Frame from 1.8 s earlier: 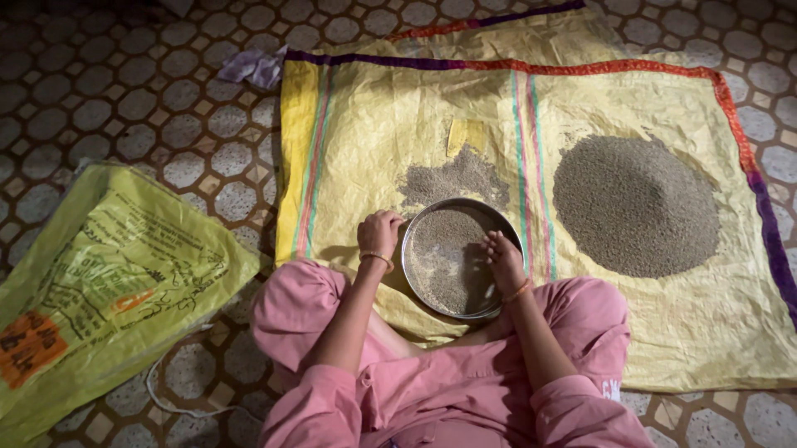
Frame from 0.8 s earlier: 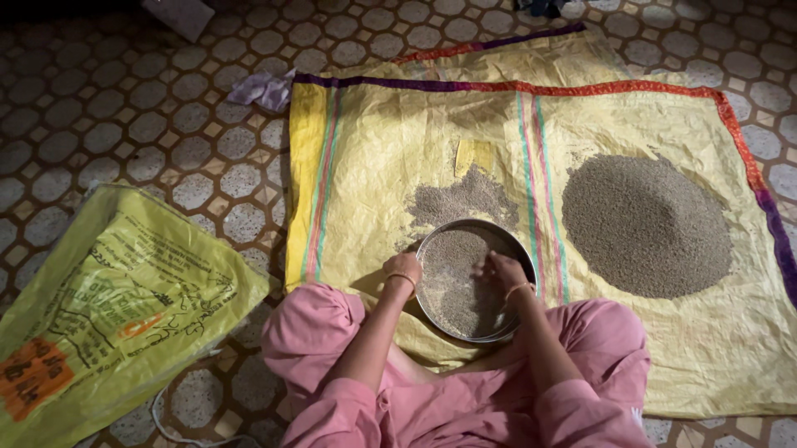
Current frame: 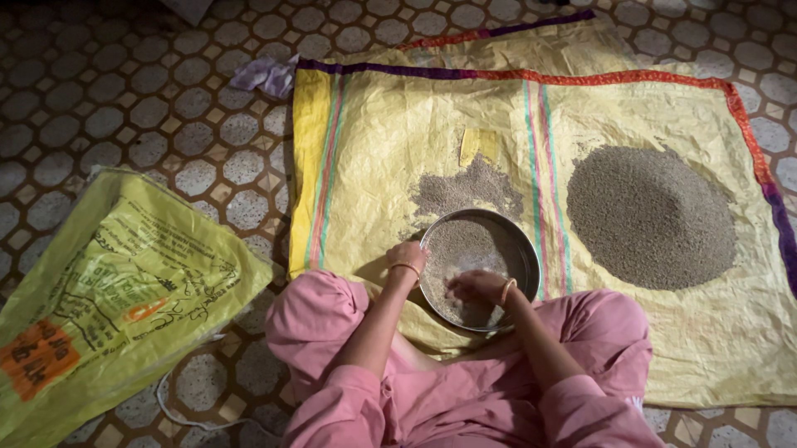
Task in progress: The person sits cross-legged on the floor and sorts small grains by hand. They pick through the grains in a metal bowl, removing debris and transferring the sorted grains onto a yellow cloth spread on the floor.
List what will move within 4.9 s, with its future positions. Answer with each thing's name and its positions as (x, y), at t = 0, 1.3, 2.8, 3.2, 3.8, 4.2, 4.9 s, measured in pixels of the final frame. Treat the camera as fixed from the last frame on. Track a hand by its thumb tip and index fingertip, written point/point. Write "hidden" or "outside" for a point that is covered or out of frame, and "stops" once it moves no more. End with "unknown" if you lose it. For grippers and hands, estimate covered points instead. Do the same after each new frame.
left hand: (428, 249)/(417, 261) (419, 215)/(434, 222) (426, 213)/(442, 224) (427, 214)/(440, 224) (429, 214)/(440, 224) stops
right hand: (458, 278)/(449, 286) (446, 276)/(435, 281) (442, 240)/(431, 245) (451, 268)/(446, 263) (496, 239)/(481, 243) (488, 247)/(477, 251) (486, 252)/(480, 257)

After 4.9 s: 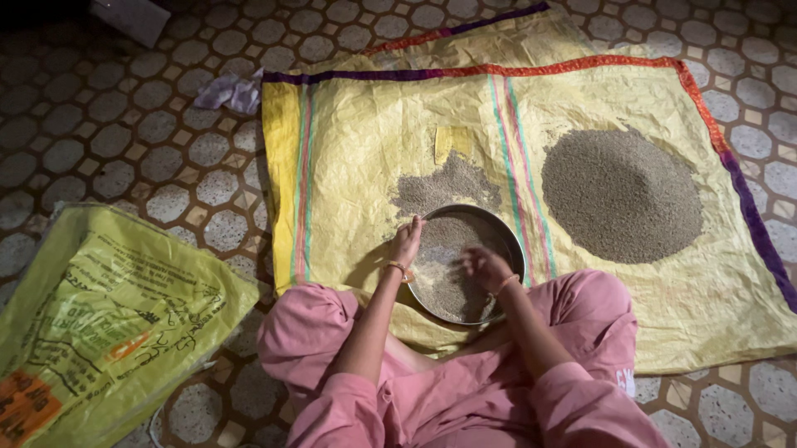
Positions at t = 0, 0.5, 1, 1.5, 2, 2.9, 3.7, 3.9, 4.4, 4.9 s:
right hand: (471, 247)/(465, 253) (456, 256)/(447, 262) (445, 250)/(447, 259) (452, 240)/(442, 249) (441, 244)/(439, 254) (445, 227)/(439, 232) (443, 240)/(434, 243) (462, 240)/(453, 236) (439, 227)/(447, 214) (446, 276)/(435, 271)

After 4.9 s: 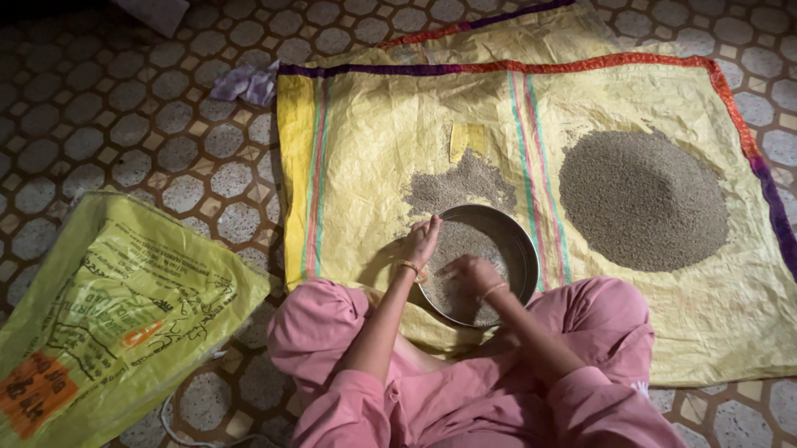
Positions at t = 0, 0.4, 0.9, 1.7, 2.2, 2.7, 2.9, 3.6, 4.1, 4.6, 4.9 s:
right hand: (457, 277)/(446, 271) (476, 244)/(471, 244) (444, 274)/(434, 276) (490, 238)/(478, 238) (485, 229)/(478, 229) (462, 232)/(455, 236) (469, 223)/(462, 223) (448, 291)/(453, 295) (453, 281)/(448, 280) (477, 248)/(475, 237) (475, 279)/(468, 277)

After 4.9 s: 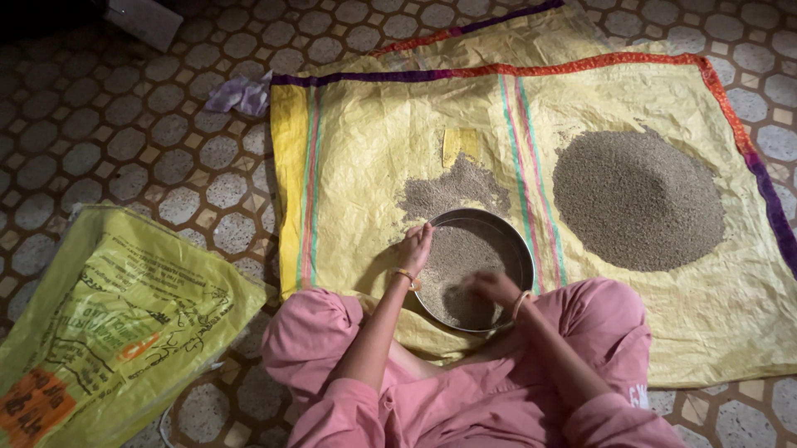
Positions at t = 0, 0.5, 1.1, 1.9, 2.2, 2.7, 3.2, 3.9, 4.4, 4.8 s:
round metal sieve: (472, 270) (469, 268) (471, 272) (460, 256) (482, 255) (462, 248) (453, 237) (738, 147) (745, 130) (728, 127)
left hand: (427, 226)/(433, 232) (425, 225)/(431, 229) (424, 226)/(422, 220) (401, 251)/(398, 249) (425, 248)/(415, 245) (403, 231)/(401, 237) (393, 229)/(395, 223) (415, 243)/(431, 244) (427, 241)/(442, 244) (435, 242)/(428, 238)
right hand: (469, 283)/(462, 281) (478, 261)/(475, 251) (482, 269)/(478, 265) (520, 253)/(520, 232) (557, 232)/(526, 238) (546, 242)/(515, 245) (483, 276)/(469, 290) (688, 198)/(723, 212) (708, 189)/(749, 199) (690, 189)/(749, 199)

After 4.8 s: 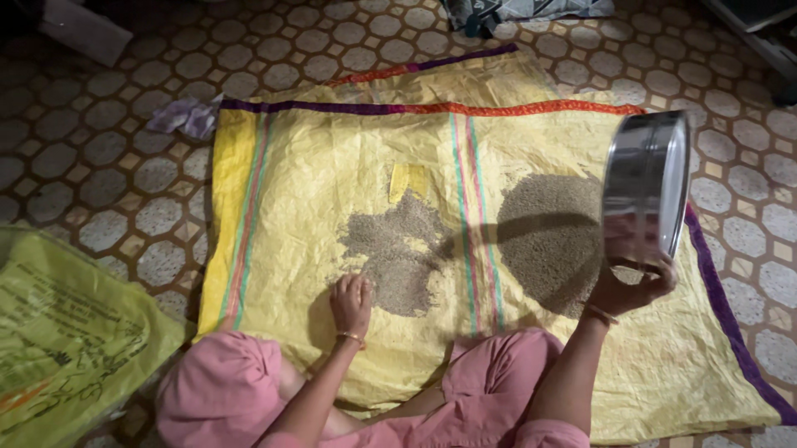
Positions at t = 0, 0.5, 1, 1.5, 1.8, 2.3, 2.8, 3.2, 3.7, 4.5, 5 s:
round metal sieve: (645, 189) (515, 185) (449, 203) (450, 202) (453, 198) (458, 203) (475, 187) (486, 187) stops
yellow sack cloth with red and purple trim: (466, 253) (466, 253) (466, 253) (466, 253) (466, 253) (462, 239) (456, 238) (457, 239) (454, 245) stops
left hand: (366, 282)/(362, 276) (351, 267)/(321, 255) (402, 250)/(383, 236) (361, 221)/(346, 200) (301, 184)/(263, 176) (288, 175)/(288, 175) (297, 198)/(295, 197) (280, 198)/(278, 199) (384, 221)/(392, 199) (418, 277)/(422, 269) (443, 257)/(452, 231)
right hand: (612, 247)/(662, 263) (517, 238)/(524, 239) (468, 239)/(459, 239) (472, 239)/(460, 237) (477, 237)/(462, 234) (476, 243)/(463, 240) (486, 236)/(476, 230) (490, 238)/(484, 232) stops

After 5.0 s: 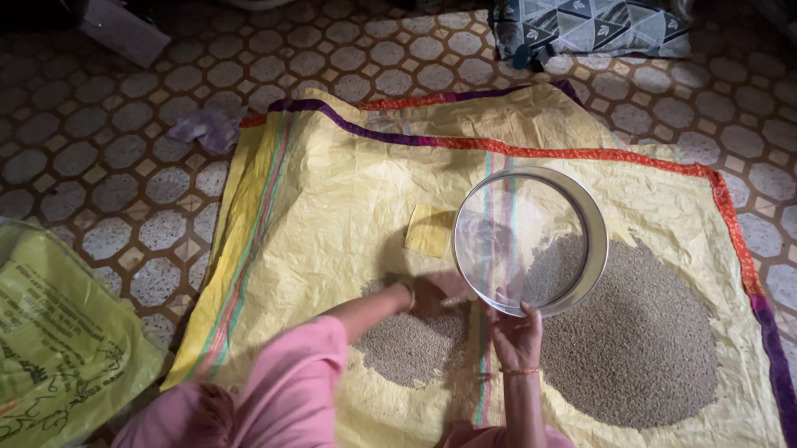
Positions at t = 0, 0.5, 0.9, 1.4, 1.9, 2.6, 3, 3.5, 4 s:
round metal sieve: (530, 241) (525, 240) (522, 236) (518, 239) (518, 239) (514, 239) (512, 241) (507, 243) (504, 247)
left hand: (466, 314)/(479, 284) (397, 277)/(392, 263) (423, 330)/(426, 315) (439, 322)/(444, 297) (489, 331)/(478, 297) (479, 374)/(476, 336) (458, 341)/(434, 316) (475, 325)/(458, 290) (451, 310)/(414, 277)
right hand: (524, 303)/(517, 292) (518, 302)/(511, 290) (517, 299)/(514, 287) (513, 299)/(509, 287) (517, 298)/(516, 289) (518, 298)/(515, 300) (515, 300)/(510, 296) (510, 301)/(503, 294) (509, 302)/(501, 299)

